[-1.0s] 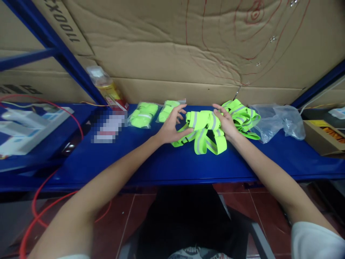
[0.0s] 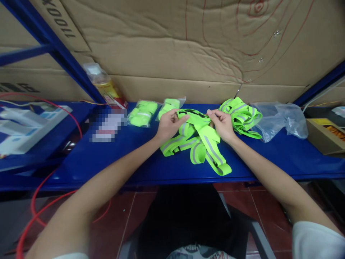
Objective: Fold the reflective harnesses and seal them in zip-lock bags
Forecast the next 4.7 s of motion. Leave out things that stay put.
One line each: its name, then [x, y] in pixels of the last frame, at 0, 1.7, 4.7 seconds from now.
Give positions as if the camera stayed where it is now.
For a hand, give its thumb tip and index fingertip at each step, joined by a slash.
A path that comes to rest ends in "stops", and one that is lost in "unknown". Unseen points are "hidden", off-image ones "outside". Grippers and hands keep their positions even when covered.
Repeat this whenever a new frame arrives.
neon green reflective harness: [196, 137] [202, 167] [184, 140]
left hand: [190, 117]/[181, 118] [191, 157]/[184, 155] [145, 84]/[143, 102]
right hand: [208, 111]/[206, 119] [206, 158]/[208, 147] [225, 112]/[231, 114]

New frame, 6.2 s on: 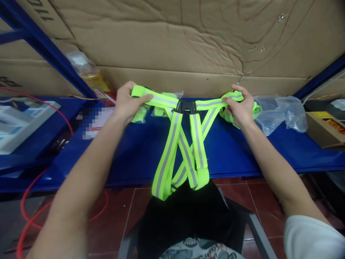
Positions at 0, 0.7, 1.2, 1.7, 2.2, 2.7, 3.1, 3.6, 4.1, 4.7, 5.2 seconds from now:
neon green reflective harness: [184, 129] [188, 129] [188, 133] [189, 135] [191, 144] [194, 148] [192, 150] [193, 151] [193, 150] stops
left hand: [153, 96]/[138, 94] [136, 86]/[126, 94] [152, 91]/[152, 86] [161, 97]/[157, 86] [176, 105]/[178, 102] [194, 132]/[196, 125] [195, 139]/[196, 119] [193, 141]/[197, 115] [190, 136]/[188, 126] [190, 142]/[192, 124] [188, 133]/[190, 123]
right hand: [221, 98]/[230, 86] [233, 90]/[234, 87] [228, 103]/[224, 90] [218, 101]/[221, 96] [207, 108]/[205, 105] [197, 120]/[195, 116] [191, 131]/[188, 127] [190, 132]/[188, 127] [192, 130]/[190, 124] [196, 141]/[192, 126] [195, 136]/[193, 127]

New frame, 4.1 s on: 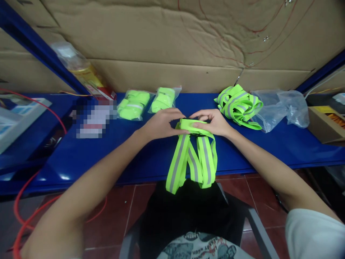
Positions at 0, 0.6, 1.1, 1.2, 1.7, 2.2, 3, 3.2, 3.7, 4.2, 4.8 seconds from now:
left hand: [190, 133]/[187, 122] [190, 139]/[192, 121] [188, 130]/[189, 119] [187, 128]/[189, 117] [185, 124]/[187, 119] [183, 120]/[188, 111] [183, 119]/[184, 119] [183, 126]/[187, 122] [184, 127]/[185, 126] [184, 126]/[181, 130] [184, 123]/[178, 121]
right hand: [192, 127]/[189, 120] [195, 138]/[191, 123] [195, 133]/[192, 123] [195, 132]/[191, 121] [200, 121]/[192, 112] [198, 125]/[197, 117] [198, 122]/[194, 118] [198, 127]/[197, 122] [199, 126]/[198, 117] [196, 127]/[194, 111] [197, 126]/[195, 114]

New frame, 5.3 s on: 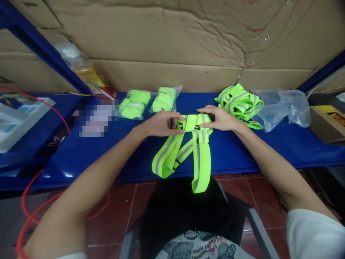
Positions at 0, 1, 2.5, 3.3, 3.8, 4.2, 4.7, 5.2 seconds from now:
neon green reflective harness: [190, 140] [189, 130] [186, 129] [192, 122] [192, 124] [191, 123] [191, 119] [192, 122]
left hand: [183, 131]/[184, 123] [182, 120]/[182, 110] [172, 126]/[179, 122] [185, 122]/[181, 116] [184, 128]/[181, 117] [184, 132]/[180, 113] [186, 127]/[184, 115] [183, 125]/[183, 121]
right hand: [199, 126]/[194, 111] [196, 122]/[195, 111] [192, 128]/[198, 122] [200, 124]/[197, 112] [198, 125]/[199, 118] [197, 131]/[193, 115] [203, 126]/[196, 113] [196, 134]/[197, 119]

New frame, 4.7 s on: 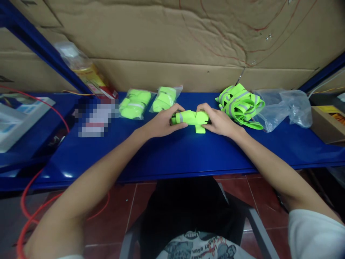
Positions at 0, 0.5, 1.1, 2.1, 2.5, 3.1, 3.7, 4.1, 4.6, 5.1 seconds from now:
neon green reflective harness: [191, 119] [192, 122] [194, 125] [192, 120] [195, 117] [192, 121] [195, 121] stops
left hand: [187, 127]/[184, 115] [183, 125]/[184, 121] [188, 136]/[188, 125] [187, 131]/[187, 113] [188, 122]/[189, 116] [187, 129]/[189, 113] [190, 131]/[197, 111] [190, 128]/[196, 109] stops
right hand: [203, 126]/[197, 113] [196, 134]/[197, 119] [200, 128]/[201, 123] [196, 130]/[196, 114] [200, 120]/[197, 113] [203, 120]/[193, 118] [198, 122]/[196, 113] [202, 122]/[199, 98] [253, 92]/[256, 90] unknown

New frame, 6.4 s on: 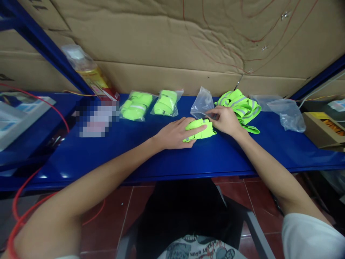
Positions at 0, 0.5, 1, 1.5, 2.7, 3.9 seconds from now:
neon green reflective harness: [199, 129] [193, 119] [192, 121] [190, 116] [195, 118] [195, 121]
clear zip-lock bag: [203, 103] [208, 100] [207, 102] [201, 108] [208, 107] [199, 118]
left hand: [192, 138]/[206, 128] [189, 129]/[196, 115] [190, 130]/[197, 117] [188, 125]/[191, 111] [197, 128]/[188, 116] [196, 136]/[189, 121]
right hand: [207, 118]/[205, 115] [208, 114]/[206, 116] [203, 117]/[199, 114] [206, 109]/[203, 118] [196, 113]/[190, 113] [189, 121]/[184, 126]

